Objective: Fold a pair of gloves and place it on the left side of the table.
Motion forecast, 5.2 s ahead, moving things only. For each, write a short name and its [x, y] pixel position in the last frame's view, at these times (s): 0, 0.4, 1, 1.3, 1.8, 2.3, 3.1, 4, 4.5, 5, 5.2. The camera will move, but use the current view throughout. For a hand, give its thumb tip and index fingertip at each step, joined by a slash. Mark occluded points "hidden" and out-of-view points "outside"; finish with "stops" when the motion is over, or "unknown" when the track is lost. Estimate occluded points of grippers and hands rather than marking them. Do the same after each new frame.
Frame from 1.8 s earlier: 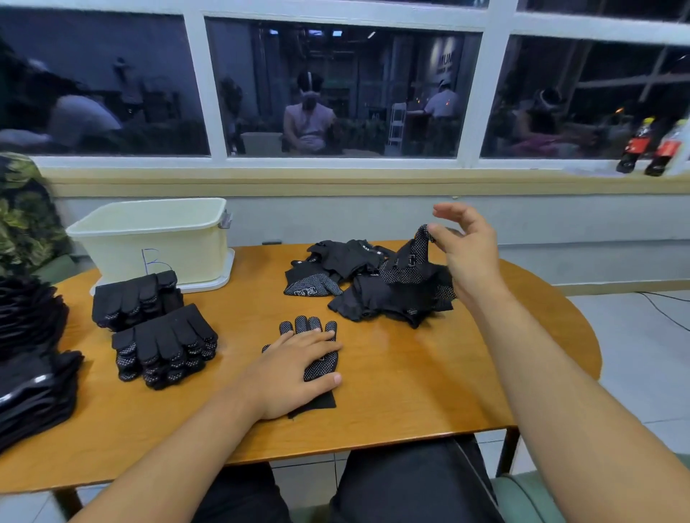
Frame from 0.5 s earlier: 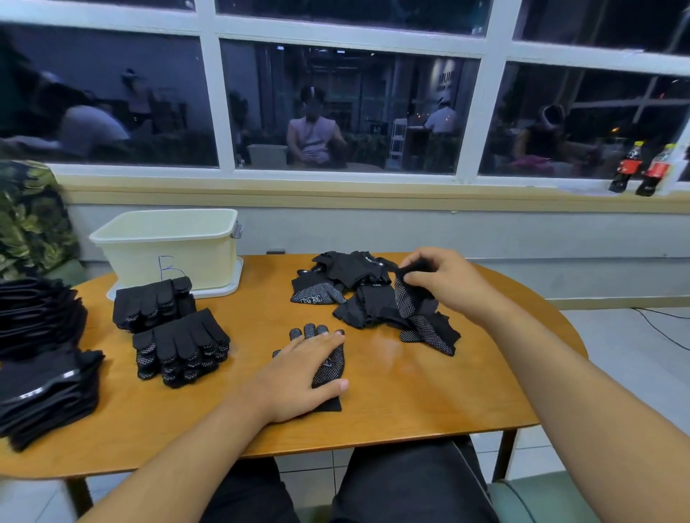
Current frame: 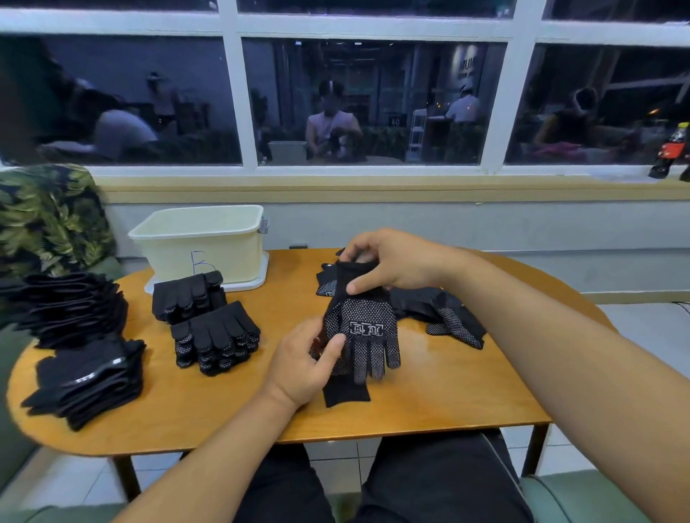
black dotted-grip glove: [361, 321] [344, 294] [341, 323] [336, 334] [340, 338] [340, 343] [342, 347] [342, 358] stops
left hand: [338, 332]/[339, 327] [303, 312]/[310, 333] [318, 354]/[315, 350] [323, 360]/[310, 349] [325, 363]/[313, 334] [328, 363]/[303, 315] [323, 371]/[328, 375] [318, 371]/[319, 369] [326, 382]/[320, 356] [328, 382]/[324, 359] [327, 380]/[324, 363]
right hand: [349, 289]/[342, 268] [342, 261]/[342, 258] [340, 306]/[338, 299] [346, 359]/[339, 350] [346, 365]/[334, 349] [344, 373]/[333, 360] [345, 357]/[334, 364] [356, 335]/[347, 325] [357, 383]/[351, 379] [357, 377]/[352, 375] [354, 376]/[352, 381]

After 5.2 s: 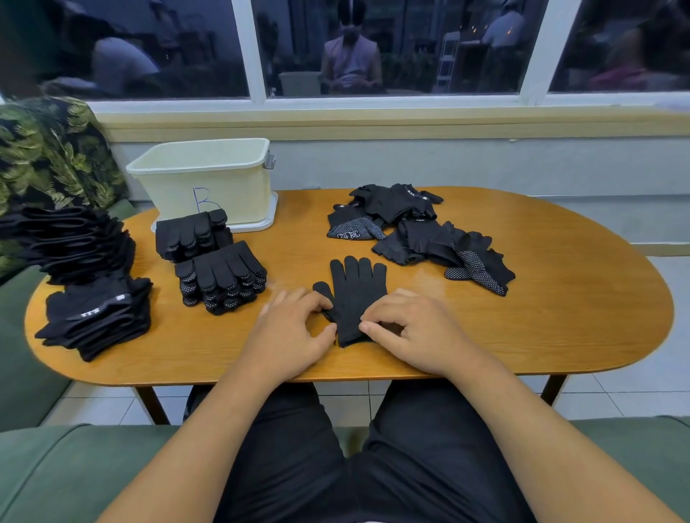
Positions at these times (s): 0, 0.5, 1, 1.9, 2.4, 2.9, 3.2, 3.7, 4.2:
left hand: [335, 323]/[332, 306] [321, 317]/[331, 293] [330, 310]/[337, 308] [351, 317]/[336, 302] [355, 315]/[337, 297] [348, 311]/[338, 295] [347, 318]/[340, 311] [341, 323]/[352, 311] [338, 330]/[354, 317]
right hand: [363, 320]/[362, 325] [359, 336]/[354, 324] [368, 312]/[362, 311] [331, 294]/[320, 279] [340, 293]/[341, 259] [359, 282]/[356, 255] [357, 322]/[354, 294] [366, 332]/[365, 327] [368, 332]/[366, 330]

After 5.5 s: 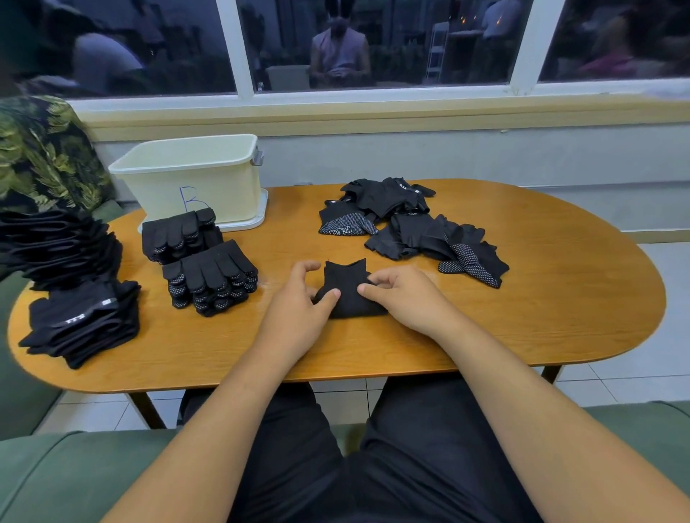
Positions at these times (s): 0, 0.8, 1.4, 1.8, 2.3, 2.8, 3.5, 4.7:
black dotted-grip glove: [348, 293] [352, 297] [351, 288] [360, 290] [346, 299] [343, 288] [302, 270] [197, 258]
black dotted-grip glove: [348, 289] [351, 294] [349, 283] [360, 291] [346, 302] [344, 292] [304, 275] [201, 263]
left hand: [336, 287]/[321, 266] [339, 283]/[343, 272] [352, 305]/[351, 297] [346, 287]/[346, 288] [317, 257]/[330, 268] [317, 267]/[332, 266] [282, 270]/[280, 259] [178, 255]/[169, 242]
right hand: [358, 285]/[358, 295] [369, 287]/[351, 280] [366, 294]/[358, 297] [350, 296]/[357, 292] [359, 284]/[350, 275] [361, 282]/[356, 265] [330, 274]/[321, 266] [219, 245]/[206, 246]

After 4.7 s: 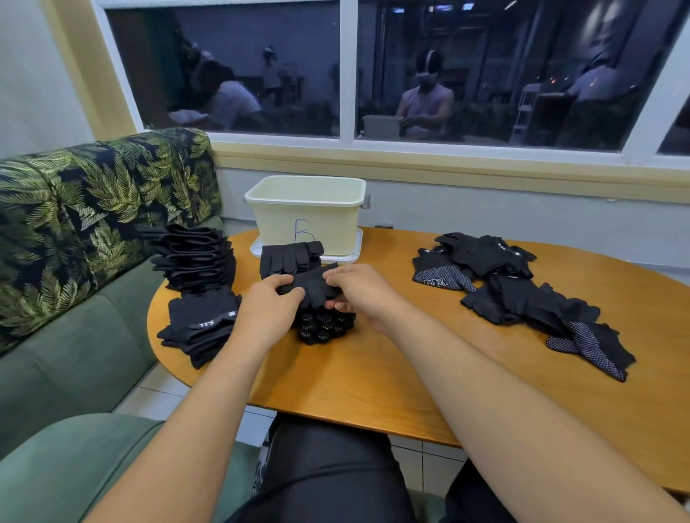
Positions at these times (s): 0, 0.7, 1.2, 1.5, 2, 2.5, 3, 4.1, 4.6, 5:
black fingerless glove: [487, 304] [487, 304] [487, 304] [487, 304] [498, 307] [492, 310] [475, 309] [499, 336] [512, 347] [512, 347]
black fingerless glove with 5.11 logo: [520, 295] [520, 295] [520, 295] [520, 295] [520, 295] [520, 294] [525, 297] [519, 297] [551, 279] [559, 295]
left hand: [298, 284]/[289, 270] [350, 295]/[339, 273] [426, 302]/[414, 291] [464, 300]/[461, 285] [480, 315]/[481, 306] [450, 298]/[449, 310] [424, 289]/[440, 295] [425, 320]/[430, 332] [460, 336]/[463, 320] [460, 337]/[461, 321]
right hand: [334, 281]/[322, 279] [404, 305]/[389, 297] [481, 306]/[464, 299] [513, 307]/[499, 296] [554, 320]/[539, 300] [518, 302]/[509, 282] [457, 340]/[457, 295] [515, 319]/[512, 301] [588, 296]/[578, 288] [578, 300]/[574, 290]

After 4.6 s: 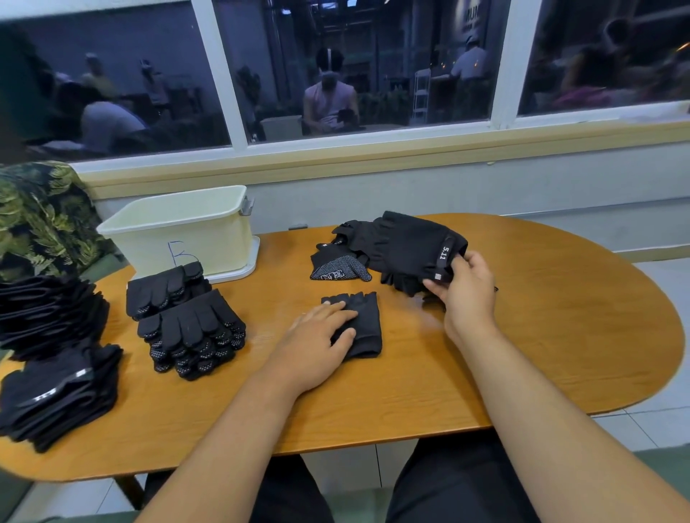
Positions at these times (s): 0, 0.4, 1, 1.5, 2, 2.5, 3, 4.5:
black fingerless glove with 5.11 logo: [419, 248] [431, 262] [387, 264] [350, 256] [340, 268] [341, 311] [344, 321] [350, 327]
left hand: [351, 326]/[356, 307] [351, 327]/[354, 309] [350, 329]/[356, 306] [325, 293]/[312, 280] [298, 282]/[304, 279] [318, 322]/[297, 304] [323, 330]/[321, 318] [338, 329]/[340, 333]
right hand: [455, 256]/[446, 251] [449, 262]/[445, 253] [395, 265]/[394, 242] [355, 222]/[354, 222] [347, 231]/[348, 234] [351, 302]/[354, 293] [358, 337]/[342, 312] [356, 340]/[348, 340]

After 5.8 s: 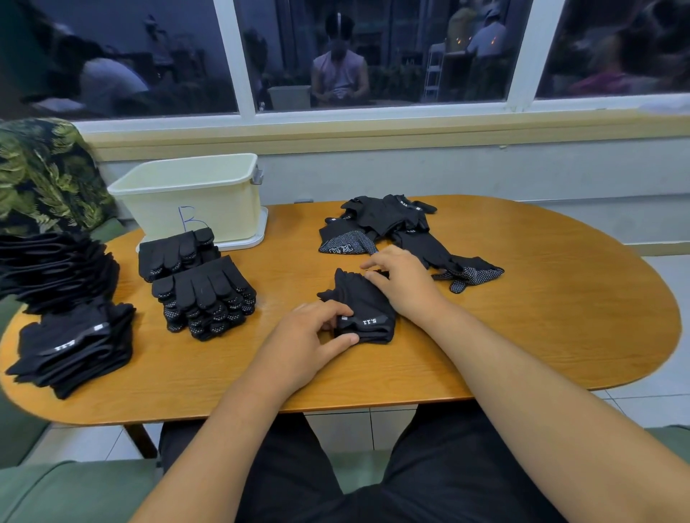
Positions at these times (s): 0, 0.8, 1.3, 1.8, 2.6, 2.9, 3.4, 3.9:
black fingerless glove: [364, 329] [364, 329] [364, 329] [357, 323] [380, 287] [363, 283] [356, 284] [298, 270]
black fingerless glove with 5.11 logo: [362, 304] [355, 309] [352, 308] [351, 304] [360, 282] [349, 278] [351, 277] [323, 270]
left hand: [357, 337]/[354, 313] [323, 289]/[319, 293] [312, 298]/[318, 296] [347, 287]/[327, 296] [344, 274]/[329, 272] [330, 261]/[312, 250] [327, 287]/[298, 246] [301, 288]/[296, 250]
right hand: [367, 271]/[361, 266] [328, 313]/[336, 277] [328, 313]/[337, 275] [326, 316]/[350, 261] [354, 286]/[381, 230] [348, 299]/[353, 248] [349, 302]/[362, 233] [324, 291]/[330, 232]

